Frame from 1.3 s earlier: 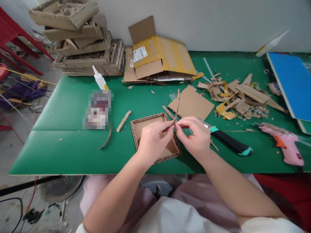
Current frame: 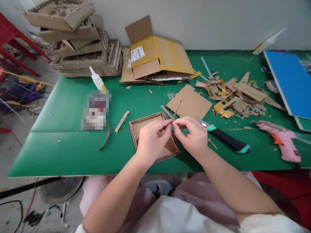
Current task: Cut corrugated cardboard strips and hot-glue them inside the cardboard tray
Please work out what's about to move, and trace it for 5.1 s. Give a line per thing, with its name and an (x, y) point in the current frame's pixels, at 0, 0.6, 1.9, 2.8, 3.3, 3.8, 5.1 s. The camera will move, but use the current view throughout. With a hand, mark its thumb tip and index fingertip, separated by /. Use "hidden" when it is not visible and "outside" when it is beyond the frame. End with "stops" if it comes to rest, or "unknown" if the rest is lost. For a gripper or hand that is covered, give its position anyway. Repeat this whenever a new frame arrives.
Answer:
thin corrugated cardboard strip: (175, 112) (172, 114) (175, 116) (174, 114) (174, 115) (195, 125) (201, 128)
left hand: (169, 126)/(173, 121) (168, 126)/(173, 121) (171, 127)/(174, 122) (169, 126)/(173, 120) (172, 127)/(177, 120) (194, 137)/(197, 132) (196, 136)/(193, 130)
right hand: (175, 123)/(173, 125) (175, 124)/(173, 119) (177, 123)/(175, 123) (175, 124)/(171, 119) (178, 123)/(173, 120) (200, 132)/(197, 132) (206, 132)/(203, 133)

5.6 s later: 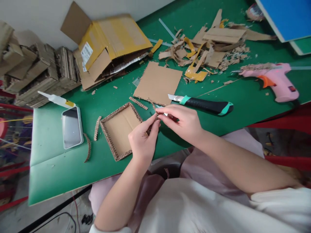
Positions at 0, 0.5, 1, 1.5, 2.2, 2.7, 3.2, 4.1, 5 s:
left hand: (158, 122)/(157, 114) (159, 122)/(159, 114) (158, 120)/(157, 115) (157, 122)/(158, 115) (159, 123)/(160, 117) (158, 123)/(159, 117) (158, 126)/(163, 116) (157, 122)/(158, 119) (158, 123)/(159, 119)
right hand: (160, 116)/(156, 112) (162, 114)/(161, 117) (162, 116)/(162, 120) (162, 118)/(157, 116) (164, 116)/(162, 119) (164, 116)/(162, 119) (163, 116)/(160, 118) (164, 118)/(163, 122) (163, 117)/(161, 119)

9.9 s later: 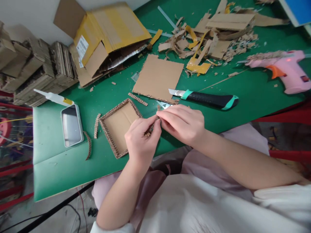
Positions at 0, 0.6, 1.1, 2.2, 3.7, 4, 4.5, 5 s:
right hand: (162, 119)/(158, 115) (163, 119)/(158, 117) (163, 116)/(160, 119) (161, 120)/(159, 120) (165, 115)/(164, 120) (165, 115)/(163, 116) (162, 116)/(155, 116) (164, 114)/(159, 116)

